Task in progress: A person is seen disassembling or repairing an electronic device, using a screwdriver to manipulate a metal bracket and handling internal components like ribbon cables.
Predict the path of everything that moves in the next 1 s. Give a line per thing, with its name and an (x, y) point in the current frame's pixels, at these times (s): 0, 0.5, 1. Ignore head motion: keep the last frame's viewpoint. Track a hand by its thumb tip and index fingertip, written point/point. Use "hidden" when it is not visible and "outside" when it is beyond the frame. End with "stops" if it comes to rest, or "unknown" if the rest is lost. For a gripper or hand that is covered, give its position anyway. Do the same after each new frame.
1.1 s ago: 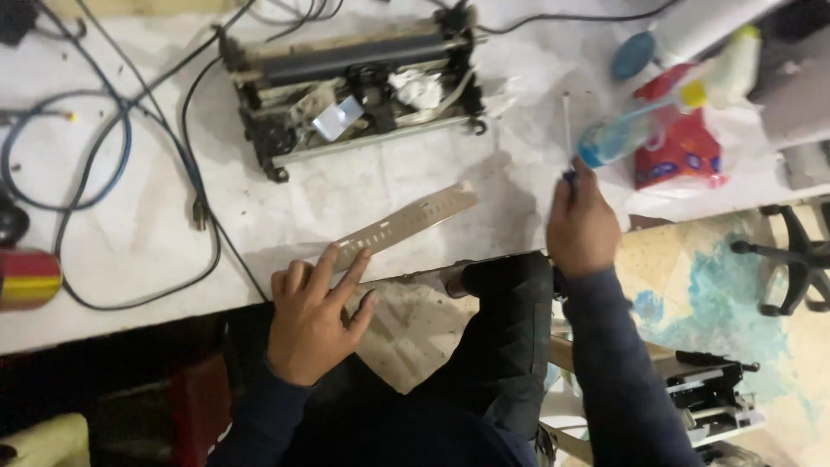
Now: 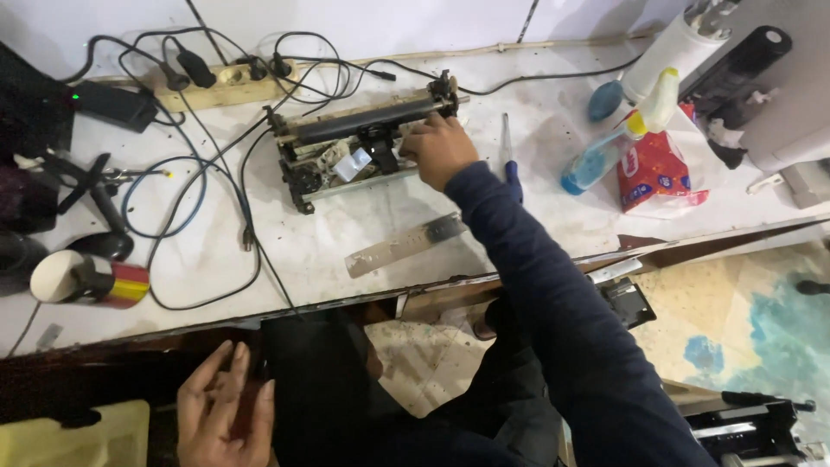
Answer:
left hand: (268, 384)/(240, 351) (407, 355)/(383, 364) (503, 405)/(540, 355)
right hand: (409, 151)/(400, 150) (447, 273)/(427, 248) (559, 264)/(552, 248)

